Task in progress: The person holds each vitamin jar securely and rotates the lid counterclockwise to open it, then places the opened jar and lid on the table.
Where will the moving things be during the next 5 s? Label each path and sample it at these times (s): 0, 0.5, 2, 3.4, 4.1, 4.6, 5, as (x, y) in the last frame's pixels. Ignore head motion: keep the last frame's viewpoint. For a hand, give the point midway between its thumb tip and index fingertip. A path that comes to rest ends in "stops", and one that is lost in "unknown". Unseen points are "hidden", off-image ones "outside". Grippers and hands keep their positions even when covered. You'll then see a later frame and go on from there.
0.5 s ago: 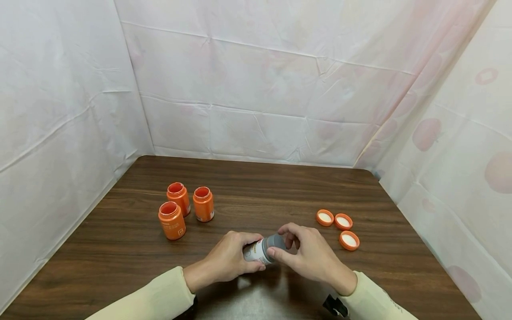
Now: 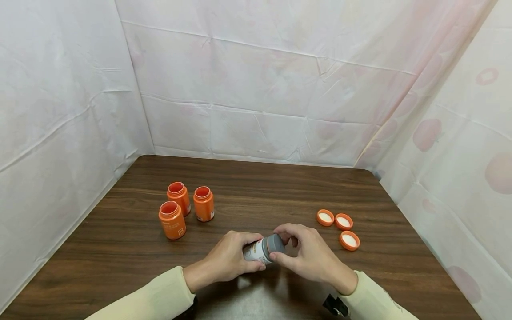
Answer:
gray vitamin jar with white label: (256, 252) (256, 252) (256, 251) (256, 246) (254, 244) (253, 243) (250, 242)
gray jar lid with orange interior: (274, 245) (275, 247) (277, 245) (286, 241) (289, 241) (292, 240) (297, 239)
left hand: (265, 261) (264, 260) (264, 260) (261, 255) (259, 252) (258, 251) (255, 249)
right hand: (270, 248) (272, 250) (273, 250) (284, 247) (287, 247) (290, 245) (295, 244)

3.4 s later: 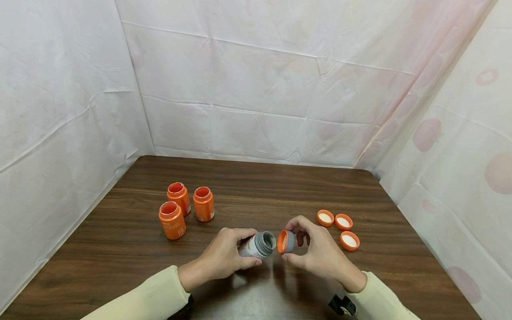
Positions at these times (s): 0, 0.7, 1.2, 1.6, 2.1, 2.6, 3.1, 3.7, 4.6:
gray vitamin jar with white label: (256, 246) (254, 245) (253, 244) (250, 242) (247, 240) (242, 237) (238, 236) (235, 235) (226, 232)
gray jar lid with orange interior: (286, 242) (288, 241) (292, 240) (297, 239) (302, 240) (310, 236) (318, 234) (327, 231) (330, 237)
left hand: (261, 255) (259, 252) (258, 251) (255, 250) (252, 247) (245, 242) (241, 240) (237, 238) (227, 235)
right hand: (284, 247) (287, 247) (290, 245) (295, 244) (301, 244) (310, 241) (319, 238) (328, 235) (333, 242)

